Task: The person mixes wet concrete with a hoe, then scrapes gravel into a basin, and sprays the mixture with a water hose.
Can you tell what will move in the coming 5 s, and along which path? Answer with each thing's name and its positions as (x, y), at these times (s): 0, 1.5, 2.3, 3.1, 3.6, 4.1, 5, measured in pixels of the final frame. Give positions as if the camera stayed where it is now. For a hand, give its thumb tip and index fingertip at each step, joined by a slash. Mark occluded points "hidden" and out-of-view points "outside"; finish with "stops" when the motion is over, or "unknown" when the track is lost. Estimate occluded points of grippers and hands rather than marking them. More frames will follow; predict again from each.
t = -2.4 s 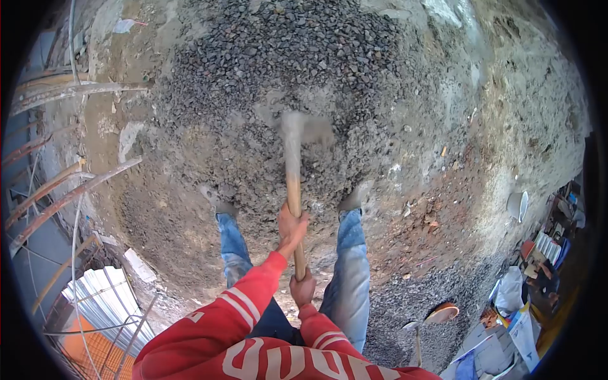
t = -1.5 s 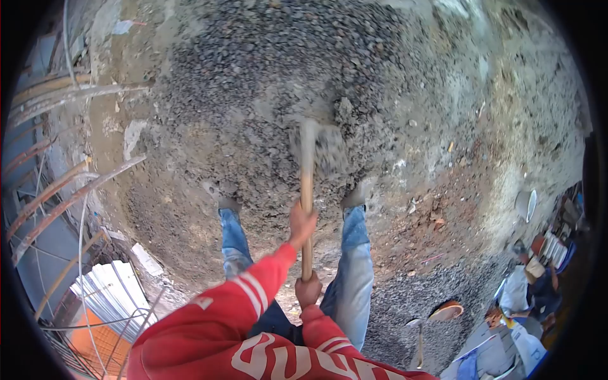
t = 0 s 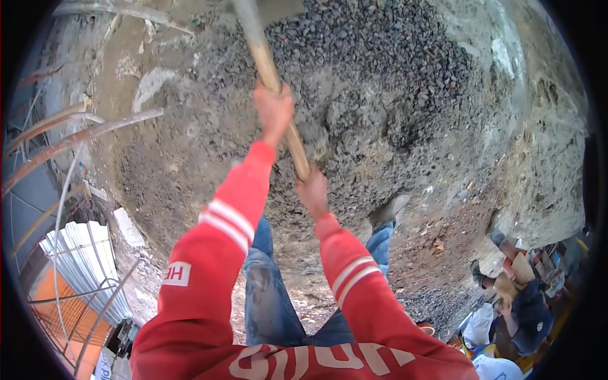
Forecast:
cement-coated hoe with brown wooden handle: (264, 65) (296, 226) (322, 165) (368, 126) (336, 229) (283, 106) (312, 166)
left hand: (289, 86)/(280, 86) (315, 244)/(309, 241) (332, 177)/(317, 167) (376, 137)/(365, 133) (344, 256)/(337, 245) (290, 116)/(282, 108) (326, 197)/(319, 196)
right hand: (299, 175)/(304, 169) (315, 299)/(319, 294) (314, 254)/(323, 249) (354, 210)/(357, 211) (314, 304)/(318, 300) (266, 187)/(267, 191) (309, 264)/(313, 259)

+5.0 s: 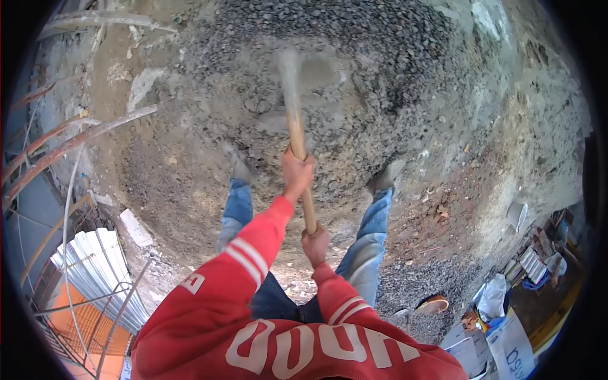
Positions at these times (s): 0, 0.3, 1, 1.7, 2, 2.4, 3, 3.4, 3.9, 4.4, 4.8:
cement-coated hoe with brown wooden handle: (296, 133) (307, 193) (517, 173) (419, 326) (378, 341) (385, 343) (393, 346) (397, 347) (412, 346) (437, 314) (442, 300)
left hand: (312, 159)/(306, 160) (314, 213)/(309, 206) (377, 241)/(363, 230) (312, 232)/(305, 228) (329, 244)/(325, 239) (442, 264)/(440, 257) (450, 293)/(450, 290) (450, 288)/(450, 285) (472, 311)/(471, 309) (431, 338)/(430, 337) (435, 337)/(435, 336)
right hand: (305, 232)/(309, 227) (304, 277)/(307, 274) (478, 238)/(483, 230) (422, 295)/(419, 293) (371, 322)/(370, 324) (323, 319)/(322, 322) (355, 327)/(354, 329) (388, 335)/(387, 335) (420, 324)/(421, 323) (445, 285)/(446, 285) (460, 260)/(466, 257)

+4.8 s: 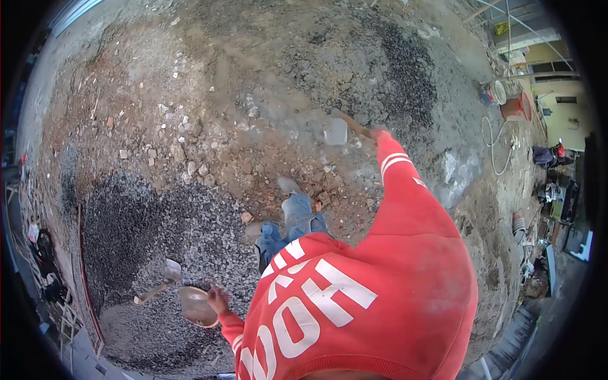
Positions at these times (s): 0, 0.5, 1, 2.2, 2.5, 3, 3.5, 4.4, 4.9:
cement-coated hoe with brown wooden handle: (350, 124) (332, 136) hidden hidden hidden hidden hidden hidden hidden
hoe with pale wooden handle: (156, 290) (156, 290) (156, 290) (169, 278) (170, 268) (155, 285) (141, 302) (138, 345) (152, 338)
left hand: (214, 285)/(214, 285) (264, 292)/(263, 290) (265, 332)/(267, 330) (218, 312)/(228, 315) (213, 317)/(216, 318) (203, 325)/(206, 325) (154, 329)/(157, 325) (148, 340)/(150, 340) (169, 340)/(171, 339)
right hand: (369, 135)/(373, 140) (268, 209)/(269, 210) (267, 233)/(269, 234) (164, 273)/(160, 270) (168, 266)/(164, 260) (174, 277)/(171, 272) (140, 304)/(137, 299) (139, 348)/(136, 344) (154, 338)/(153, 334)

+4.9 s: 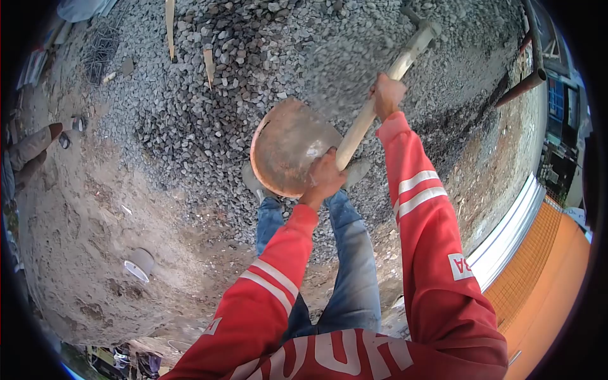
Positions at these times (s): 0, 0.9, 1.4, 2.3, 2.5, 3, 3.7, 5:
hoe with pale wooden handle: (388, 85) (334, 174) (452, 86) (354, 163) (321, 187) (457, 116) (370, 125) (397, 209)
left hand: (345, 170)/(336, 154) (275, 258)/(267, 241) (417, 147)/(410, 131) (287, 224)/(285, 206) (257, 248)/(253, 232) (359, 177)/(355, 157) (312, 207)/(305, 187) (360, 225)/(358, 212)
right hand: (379, 75)/(381, 81) (319, 180)/(323, 181) (453, 64)/(453, 70) (345, 156)/(344, 160) (308, 185)/(309, 187) (442, 115)/(441, 119) (355, 124)/(354, 128) (413, 196)/(412, 197)

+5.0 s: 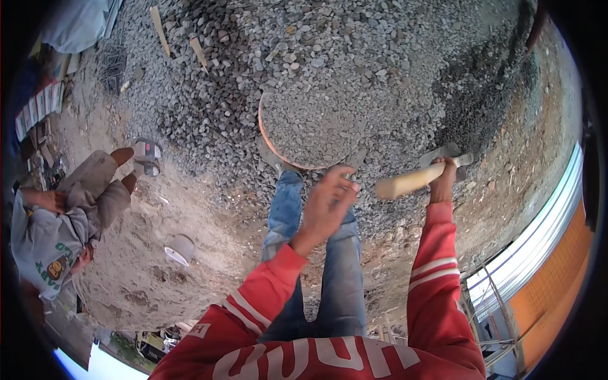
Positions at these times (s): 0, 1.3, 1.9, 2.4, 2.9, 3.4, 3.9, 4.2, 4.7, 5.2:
hoe with pale wooden handle: (429, 174) (436, 112) stops
orange plastic scoop basin: (309, 128) (309, 129) (308, 127) (307, 131) (306, 130) (309, 135) (308, 133) (308, 131) (306, 139) (301, 166)
left hand: (354, 190)/(354, 173) (253, 89)/(254, 97) (265, 90)/(257, 95) (266, 106)/(259, 115) (262, 95)/(265, 98) (264, 100)/(254, 97) (264, 96)/(272, 101) (263, 95)/(268, 102) (260, 108)/(263, 116) (231, 171)/(243, 175)
right hand: (446, 157)/(445, 158) (367, 125)/(365, 136) (362, 125)/(353, 133) (347, 133)/(354, 141) (356, 123)/(357, 135) (361, 134)/(351, 133) (361, 135)/(352, 135) (360, 133)/(350, 139) (353, 135)/(343, 150) (357, 151)/(360, 177)

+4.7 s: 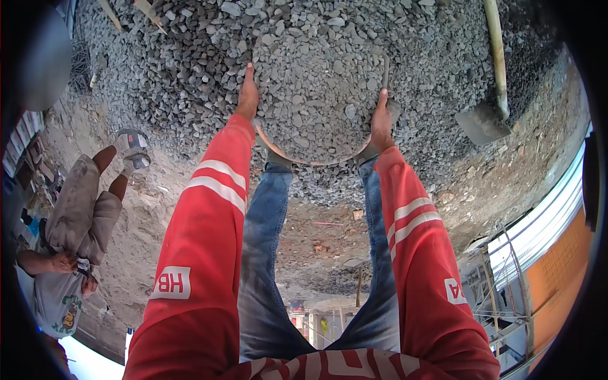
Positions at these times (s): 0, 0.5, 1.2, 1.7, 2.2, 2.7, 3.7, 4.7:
orange plastic scoop basin: (318, 98) (302, 152) outside outside (219, 371) (253, 352) (291, 336) (322, 330)
left hand: (247, 65)/(254, 75) (209, 170)/(232, 166) outside (245, 370)/(291, 345) (253, 373)/(259, 360) (271, 353)/(272, 348) (308, 336)/(302, 334) (332, 331)/(330, 330)
right hand: (387, 92)/(370, 111) (415, 128)/(414, 167) unknown

